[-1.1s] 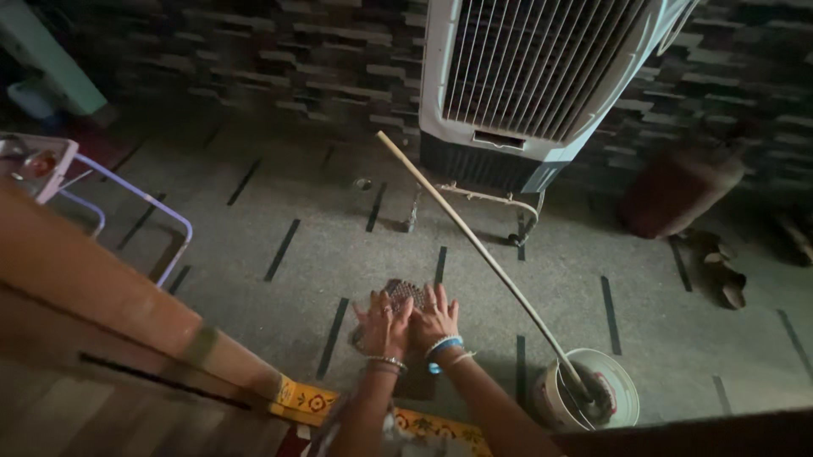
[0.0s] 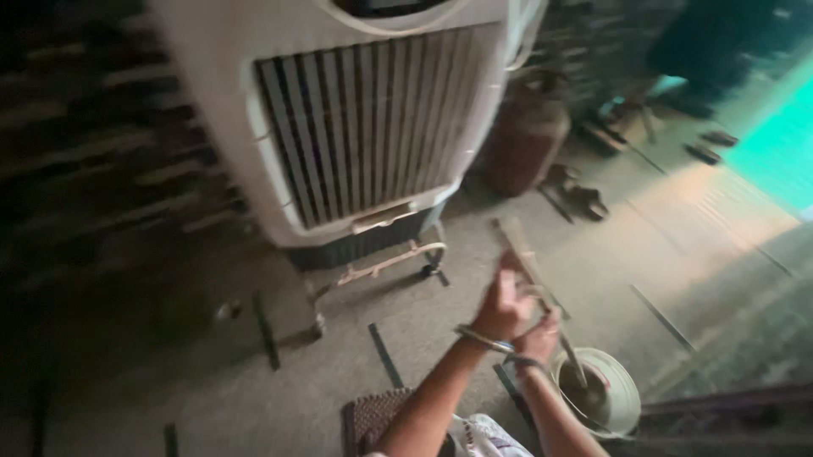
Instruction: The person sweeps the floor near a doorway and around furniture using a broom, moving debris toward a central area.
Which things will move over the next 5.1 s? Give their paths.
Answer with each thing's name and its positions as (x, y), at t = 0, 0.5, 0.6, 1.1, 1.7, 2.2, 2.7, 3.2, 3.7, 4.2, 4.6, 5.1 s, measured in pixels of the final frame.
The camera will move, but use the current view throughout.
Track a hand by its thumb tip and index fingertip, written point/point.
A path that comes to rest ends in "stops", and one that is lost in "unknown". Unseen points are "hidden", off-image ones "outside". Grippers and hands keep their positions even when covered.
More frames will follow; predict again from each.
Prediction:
long-handled mop: (546, 305) (787, 349) outside outside outside outside outside hidden hidden hidden hidden hidden
left hand: (530, 293)/(522, 250) (588, 298)/(587, 252) (589, 292)/(590, 252) (627, 293)/(636, 268) (631, 263)/(645, 250) (666, 238)/(681, 230) (717, 221)/(731, 217) (771, 142)/(791, 127) (775, 122)/(789, 114) outside outside outside
right hand: (516, 313)/(553, 304) outside/(812, 331) outside outside outside outside outside (783, 145)/(804, 157) (773, 125)/(793, 128) outside outside outside

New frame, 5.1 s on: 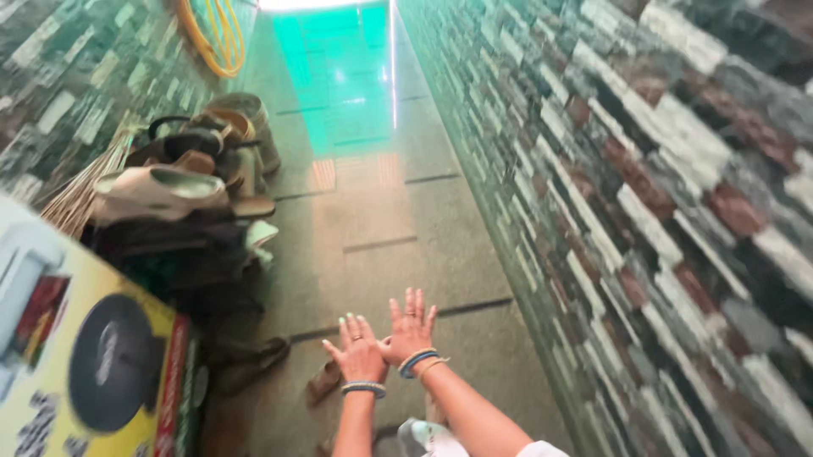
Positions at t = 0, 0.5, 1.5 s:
left hand: (388, 334)/(357, 313) (389, 230)/(360, 215) (316, 107)/(293, 103)
right hand: (381, 341)/(397, 299) (382, 233)/(392, 204) (314, 110)/(314, 92)

